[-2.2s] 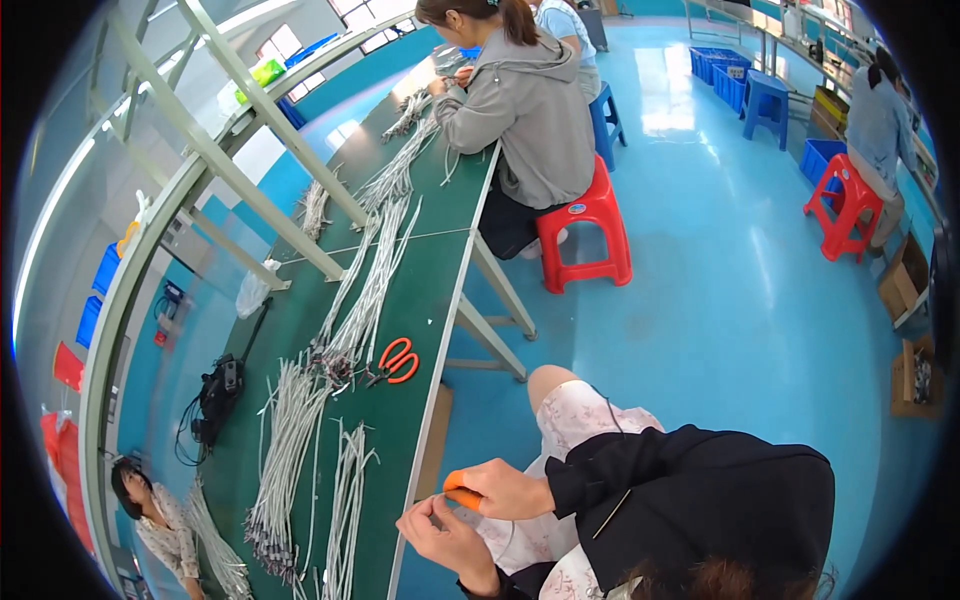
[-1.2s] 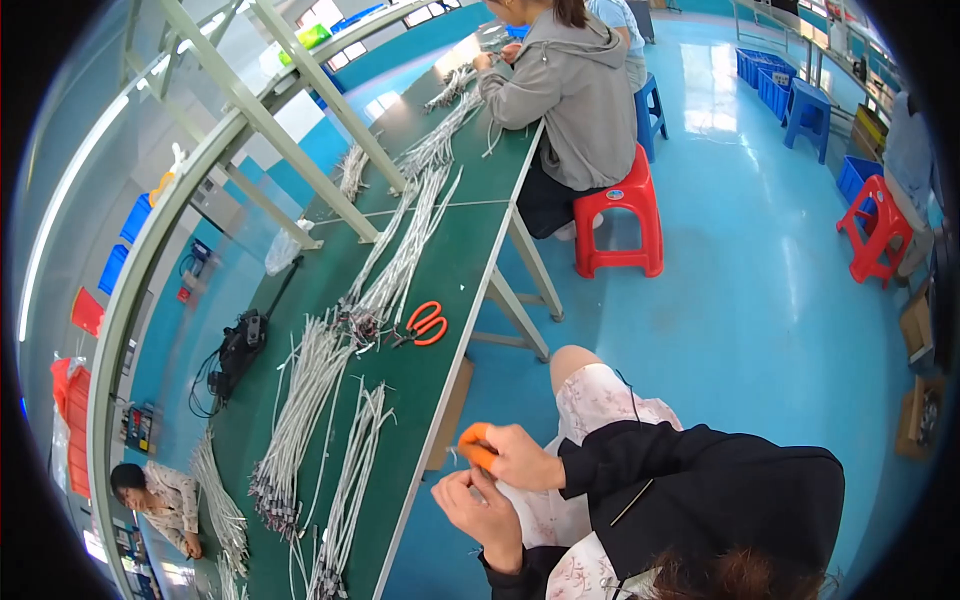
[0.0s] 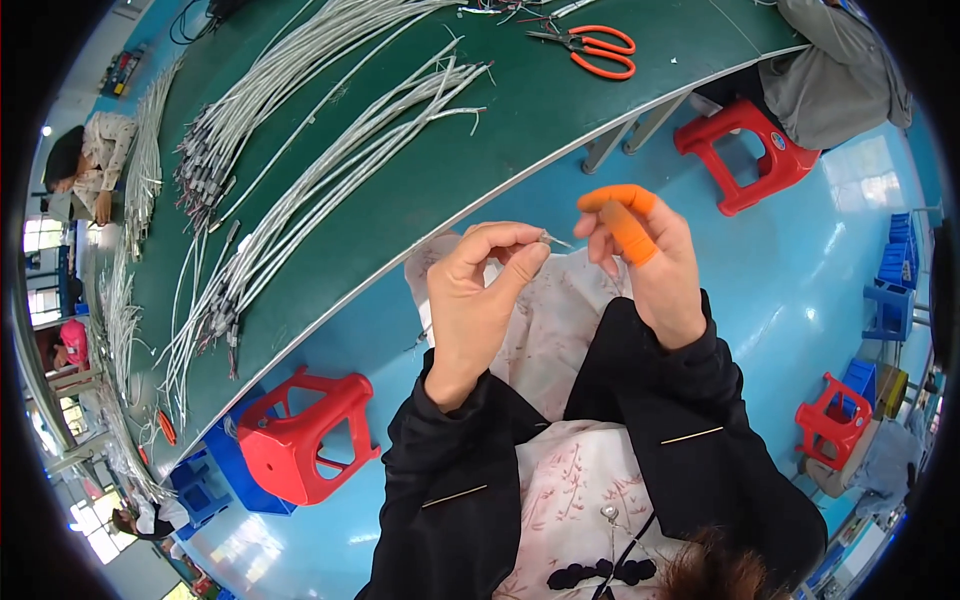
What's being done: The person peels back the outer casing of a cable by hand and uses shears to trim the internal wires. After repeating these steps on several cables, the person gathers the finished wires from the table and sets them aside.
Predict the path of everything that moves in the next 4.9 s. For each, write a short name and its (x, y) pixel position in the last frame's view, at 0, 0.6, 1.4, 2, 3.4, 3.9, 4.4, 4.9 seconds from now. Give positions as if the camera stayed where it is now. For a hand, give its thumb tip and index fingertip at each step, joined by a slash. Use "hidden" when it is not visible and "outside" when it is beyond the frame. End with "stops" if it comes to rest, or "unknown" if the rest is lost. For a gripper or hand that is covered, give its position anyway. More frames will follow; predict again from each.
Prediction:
grey cable with stripped ends: (612, 273) (526, 276) (559, 237) (553, 233) (472, 322) (466, 333) stops
left hand: (540, 253)/(537, 236) (559, 256)/(557, 241) (562, 251)/(557, 237) (536, 247)/(550, 250) (571, 258)/(575, 256) (570, 269)/(556, 255) (560, 268)/(556, 254) (566, 276)/(562, 264)
right hand: (610, 212)/(584, 199) (608, 230)/(587, 215) (593, 238)/(588, 226) (586, 225)/(577, 206) (593, 243)/(589, 229) (587, 247)/(572, 236) (575, 250)/(570, 238) (583, 248)/(563, 240)

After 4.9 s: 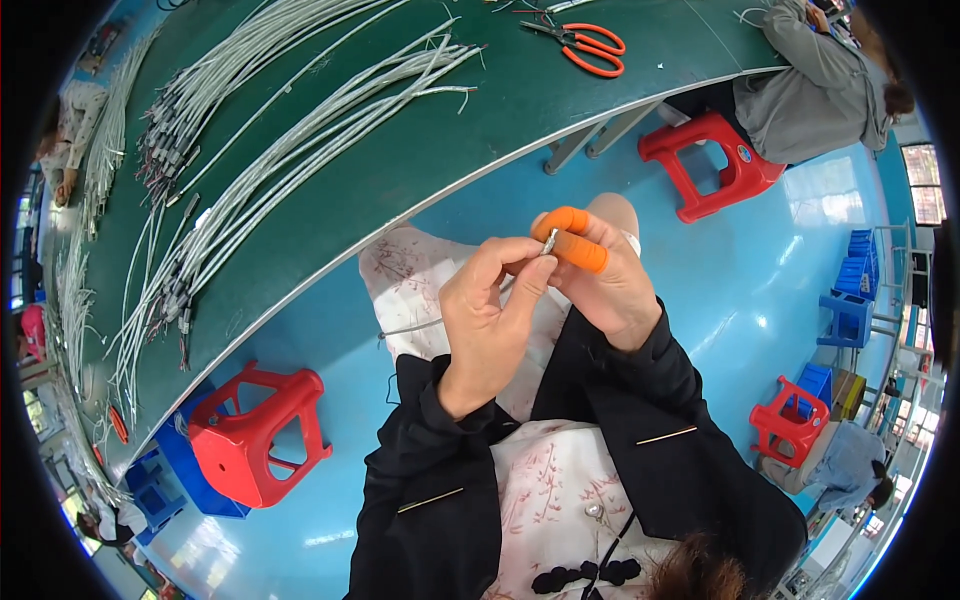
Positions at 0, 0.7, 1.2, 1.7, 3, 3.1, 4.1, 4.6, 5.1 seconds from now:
left hand: (545, 264)/(542, 252) (537, 254)/(534, 250) (537, 254)/(532, 247) (531, 249)/(537, 245) (534, 252)/(530, 244) (533, 253)/(529, 244) (525, 253)/(539, 251) stops
right hand: (563, 236)/(542, 228) (556, 239)/(549, 224) (570, 227)/(557, 214) (557, 238)/(551, 223) (550, 243)/(550, 227) (548, 244)/(547, 228) (574, 242)/(553, 216) (580, 239)/(566, 213) (562, 257)/(546, 227)

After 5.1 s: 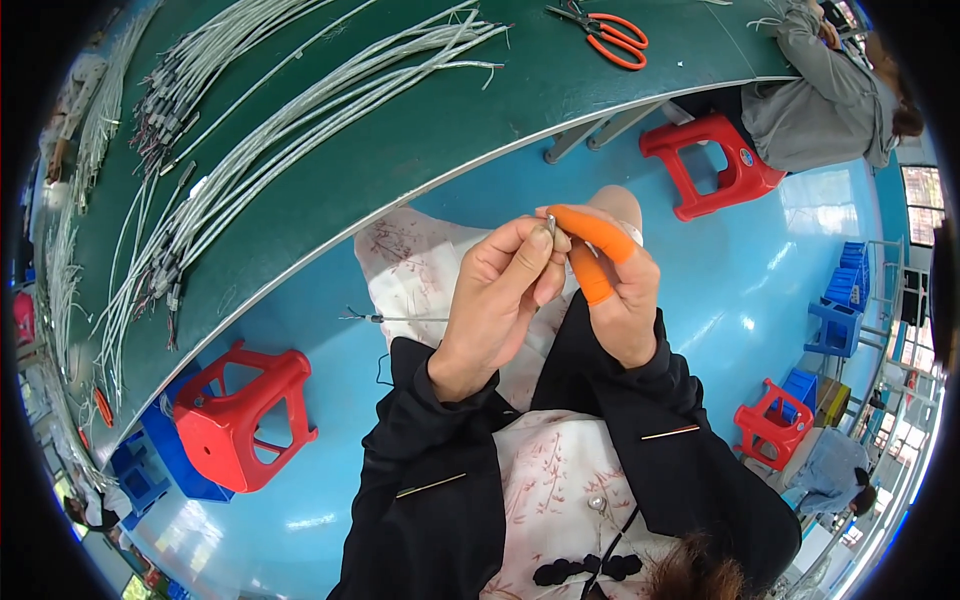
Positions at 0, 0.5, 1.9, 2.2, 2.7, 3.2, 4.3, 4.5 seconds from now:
grey cable with stripped ends: (439, 318) (437, 298) (420, 309) (395, 305) (508, 169) (523, 165) (559, 188) hidden
orange-handled shears: (606, 34) (606, 34) (606, 34) (599, 33) (608, 40) (661, 127) (611, 230) (612, 229)
left hand: (540, 232)/(565, 248) (547, 239)/(557, 239) (522, 217)/(541, 222) (499, 204)/(517, 207) (492, 181)/(509, 179) (509, 174)/(526, 180) (547, 204)/(552, 188) unknown
right hand: (579, 244)/(565, 212) (596, 241)/(574, 214) (654, 125)/(647, 98) (622, 46)/(623, 25) (629, 53)/(623, 35) (660, 137)/(658, 110) (609, 257)/(603, 194) (606, 258)/(602, 195)

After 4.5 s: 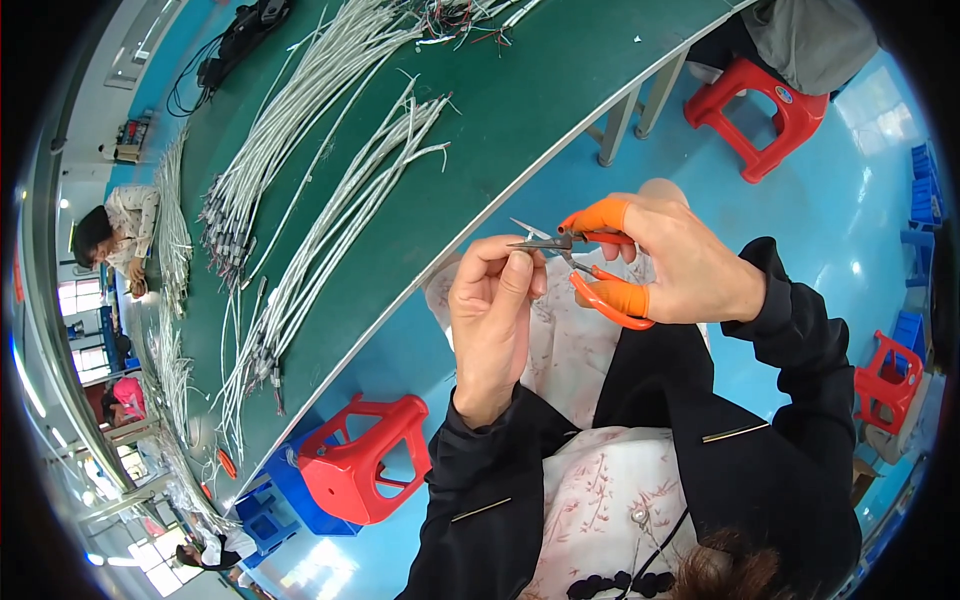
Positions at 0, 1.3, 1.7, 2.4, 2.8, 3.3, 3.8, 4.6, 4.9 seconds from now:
grey cable with stripped ends: hidden (524, 249) (524, 255) (523, 259) (498, 261) (422, 367) (438, 341) (536, 281) (437, 351)
orange-handled shears: (591, 262) (585, 272) (587, 272) (587, 275) (595, 165) (522, 47) stops
right hand: (594, 291)/(581, 227) (595, 292)/(584, 240) (595, 291)/(584, 246) (589, 292)/(585, 249) (608, 186)/(604, 150) (527, 196)/(500, 177) (565, 264)/(539, 261) (560, 272)/(543, 289) (543, 271)/(530, 285)

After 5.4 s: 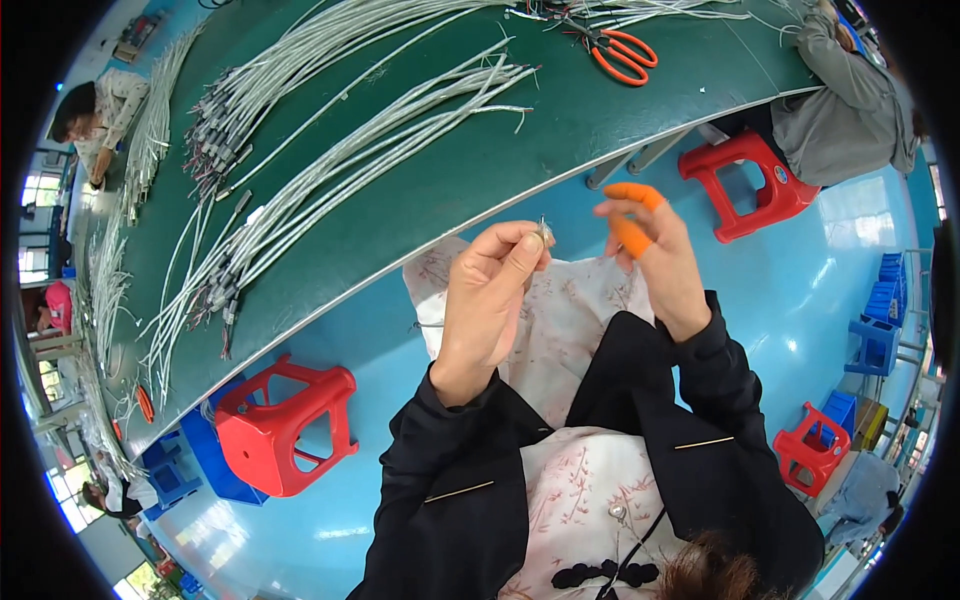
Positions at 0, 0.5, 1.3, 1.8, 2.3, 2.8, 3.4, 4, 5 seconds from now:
grey cable with stripped ends: (438, 325) (512, 276) (518, 262) (536, 328) (488, 303) (482, 315) (491, 324) (492, 295) (550, 266)
left hand: (531, 240)/(541, 230) (491, 239)/(500, 208) (499, 270)/(499, 258) (505, 285)/(512, 273) (494, 284)/(491, 267) (470, 261)/(475, 266) (501, 318)/(514, 304) (498, 300)/(503, 265) (548, 286)/(543, 282)
right hand: (615, 218)/(602, 201) (543, 264)/(537, 243) (544, 279)/(549, 257) (548, 276)/(537, 279) (536, 298)/(544, 283) (545, 313)/(541, 302) (542, 325)/(533, 318) (548, 299)/(554, 286) (567, 287)/(562, 277)

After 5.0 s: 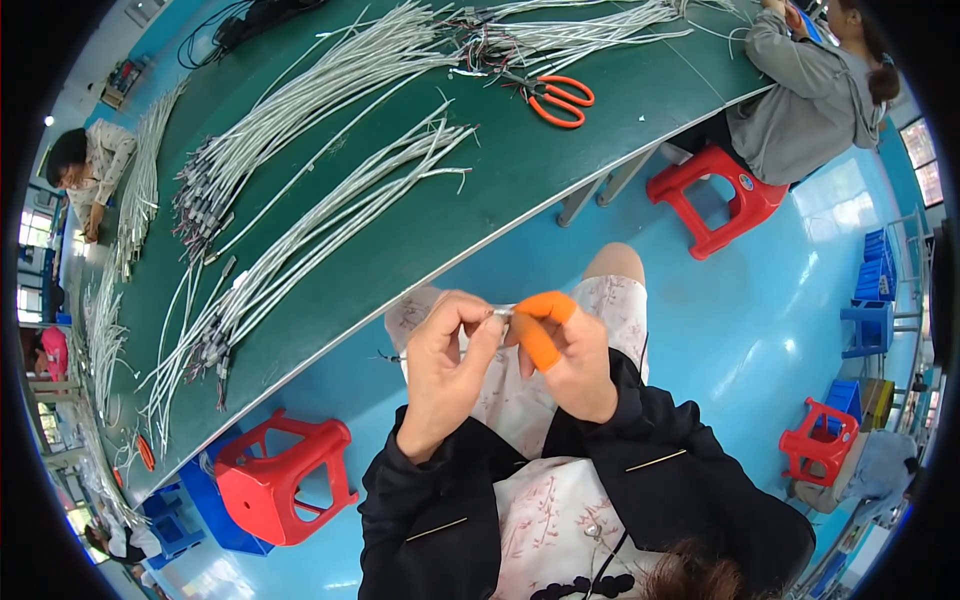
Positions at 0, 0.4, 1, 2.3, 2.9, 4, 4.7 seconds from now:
grey cable with stripped ends: (502, 312) (527, 323) (517, 325) (507, 320) (513, 308) (502, 324) (484, 346)
left hand: (502, 331)/(497, 327) (512, 321)/(511, 323) (520, 308)/(516, 296) (507, 336)/(499, 319) (502, 322)/(503, 320) (499, 332)/(491, 333) (512, 332)/(508, 328)
right hand: (521, 330)/(515, 321) (568, 271)/(556, 267) (541, 314)/(544, 298) (528, 333)/(525, 320) (526, 324)/(514, 330) (521, 340)/(519, 328) (570, 281)/(555, 279)

